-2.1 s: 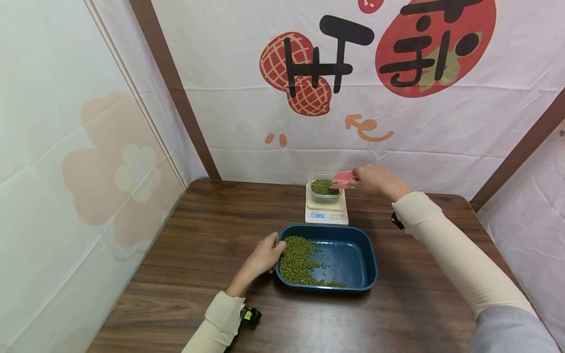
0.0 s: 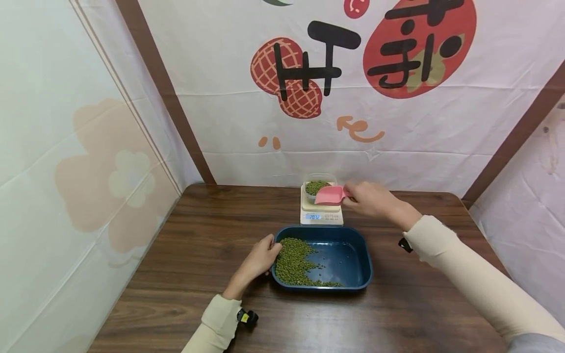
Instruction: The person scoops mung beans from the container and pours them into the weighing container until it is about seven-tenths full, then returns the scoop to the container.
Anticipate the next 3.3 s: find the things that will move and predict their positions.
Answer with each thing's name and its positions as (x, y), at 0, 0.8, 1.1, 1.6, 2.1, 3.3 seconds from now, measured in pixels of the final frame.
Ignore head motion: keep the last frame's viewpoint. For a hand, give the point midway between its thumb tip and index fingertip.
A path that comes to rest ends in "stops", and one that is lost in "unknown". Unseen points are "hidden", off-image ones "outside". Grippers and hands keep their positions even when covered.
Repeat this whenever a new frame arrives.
pink plastic scoop: (331, 195) (314, 229) (311, 238) (307, 252) (309, 253) (316, 257)
right hand: (334, 199) (320, 230) (317, 239) (314, 251) (315, 255) (321, 253)

